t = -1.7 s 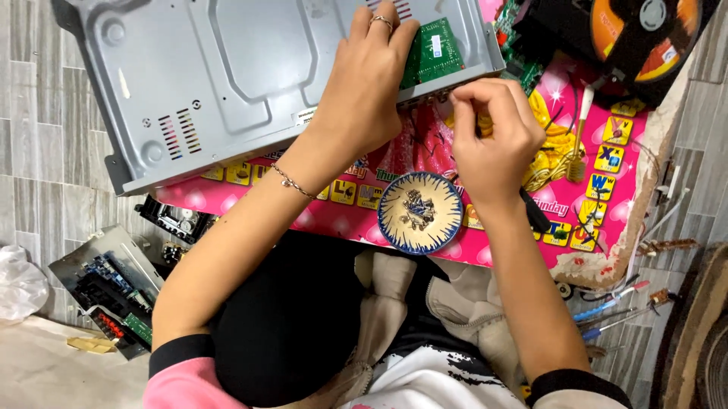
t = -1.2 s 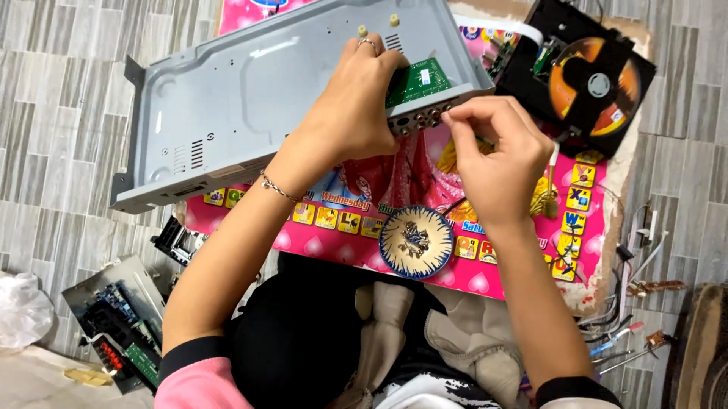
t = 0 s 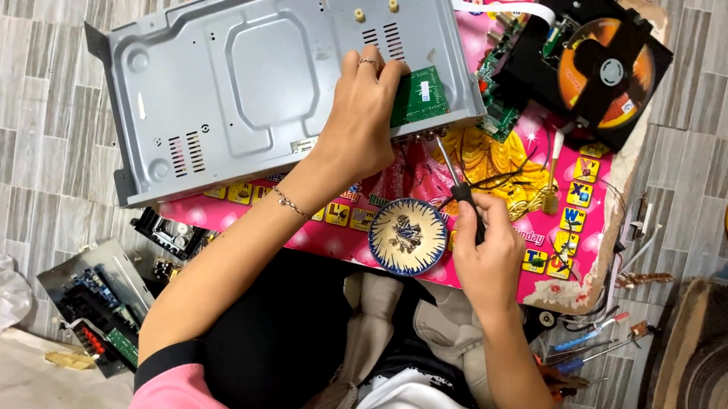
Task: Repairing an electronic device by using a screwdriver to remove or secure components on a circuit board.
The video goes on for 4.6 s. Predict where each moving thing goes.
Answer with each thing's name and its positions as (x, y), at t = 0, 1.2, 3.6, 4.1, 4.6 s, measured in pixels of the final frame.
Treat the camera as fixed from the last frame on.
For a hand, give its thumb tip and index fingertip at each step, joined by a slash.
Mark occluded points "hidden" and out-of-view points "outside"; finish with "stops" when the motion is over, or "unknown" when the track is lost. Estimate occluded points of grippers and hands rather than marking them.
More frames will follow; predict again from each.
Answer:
grey metal player chassis: (279, 89) (282, 89) (309, 78) (310, 84) (308, 86)
small green circuit board: (419, 97) (421, 101) (433, 101) (433, 104) (433, 110)
left hand: (370, 133)/(399, 74) (373, 141)/(403, 78) (402, 145)/(431, 67) (403, 136)/(430, 70) (407, 142)/(432, 73)

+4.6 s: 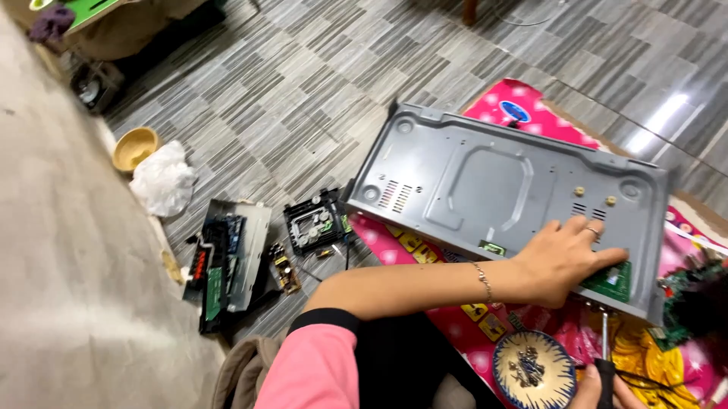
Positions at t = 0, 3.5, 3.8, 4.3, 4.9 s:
black-handled screwdriver: (605, 361) hidden hidden hidden (608, 334)
left hand: (562, 289)/(626, 253) (544, 305)/(603, 248) (567, 320)/(596, 253) (584, 319)/(584, 249) (591, 317)/(589, 248)

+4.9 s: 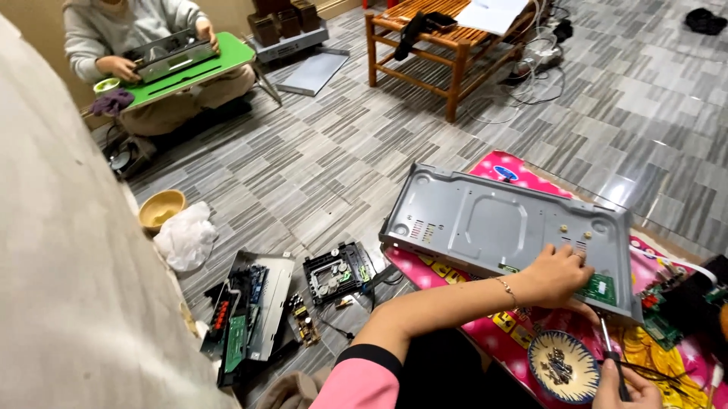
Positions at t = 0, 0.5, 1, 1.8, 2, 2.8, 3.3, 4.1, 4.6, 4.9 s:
left hand: (594, 328)/(579, 275) (604, 322)/(583, 277) (605, 332)/(585, 279) (599, 329)/(582, 278) (601, 332)/(584, 279) (599, 330)/(585, 282) (599, 327)/(589, 278) (589, 326)/(584, 278) (562, 318)/(589, 277) (567, 325)/(586, 277)
right hand: (609, 360)/(623, 369) (610, 362)/(615, 372) (615, 367)/(623, 375) (616, 372)/(620, 378) (614, 369)/(622, 377) (611, 374)/(622, 377) (615, 375)/(622, 375) (623, 372)/(627, 367) (609, 371)/(621, 368) (622, 373)/(618, 368)

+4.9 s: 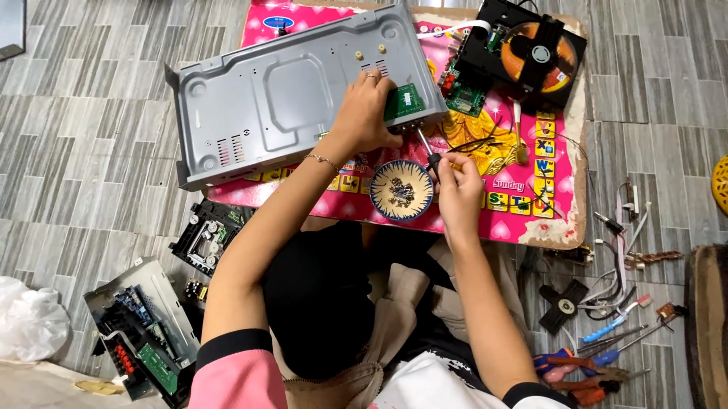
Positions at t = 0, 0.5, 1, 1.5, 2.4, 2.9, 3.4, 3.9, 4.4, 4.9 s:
grey metal player chassis: (305, 97) (301, 98) (304, 99) (303, 100) (309, 104) (318, 85) (320, 89) (312, 89) (310, 93) (310, 95)
small green circuit board: (403, 101) (403, 102) (402, 101) (402, 104) (407, 104) (412, 90) (414, 90) (417, 92) stops
left hand: (399, 146)/(391, 91) (403, 149)/(389, 88) (401, 146)/(388, 93) (402, 150)/(389, 92) (407, 149)/(393, 91) (415, 136)/(399, 81) (417, 137)/(401, 84) (415, 140)/(401, 85) stops
right hand: (445, 161)/(443, 158) (427, 170)/(440, 156) (422, 170)/(435, 161) (429, 174)/(440, 166) (438, 165)/(448, 158) unknown

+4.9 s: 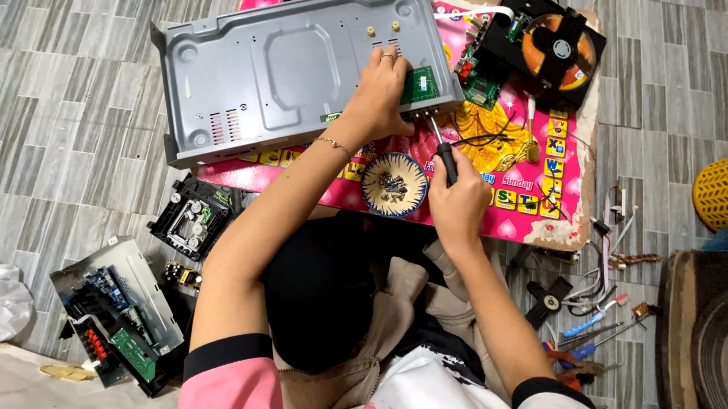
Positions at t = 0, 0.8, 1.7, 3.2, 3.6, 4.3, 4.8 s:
black-handled screwdriver: (442, 147) (441, 150) (440, 150) (455, 184) (453, 184) (424, 163) (383, 155)
grey metal player chassis: (305, 75) (308, 79) (306, 77) (303, 84) (302, 87) (302, 101) (299, 100)
left hand: (413, 138)/(404, 72) (413, 141)/(406, 72) (411, 139)/(404, 72) (378, 138)/(383, 77) (372, 138)/(380, 75) (376, 137)/(381, 76) (381, 131)/(380, 74)
right hand: (439, 161)/(447, 152) (444, 159)/(426, 158) (446, 163)/(434, 165) (445, 205)/(438, 200) (443, 206)/(439, 201) (398, 196)/(418, 186) (373, 185)/(386, 175)

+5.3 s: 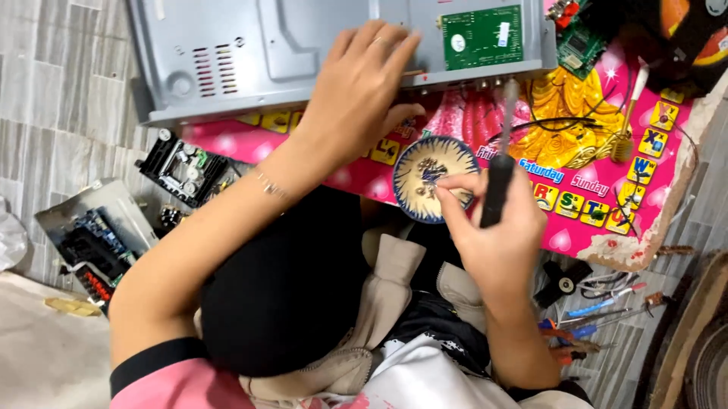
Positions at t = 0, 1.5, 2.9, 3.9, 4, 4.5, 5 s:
black-handled screwdriver: (502, 157) (439, 172) hidden (321, 45) (322, 48) (354, 72) (359, 73)
grey metal player chassis: (324, 28) (339, 1) outside stops
left hand: (421, 113)/(418, 33) (393, 85)/(407, 41) (433, 170)/(437, 113) (354, 35)/(342, 79) (354, 40)/(346, 85) (411, 96)/(361, 109) (423, 107)/(359, 108)
right hand: (442, 187)/(470, 189) (447, 185)/(454, 174) unknown

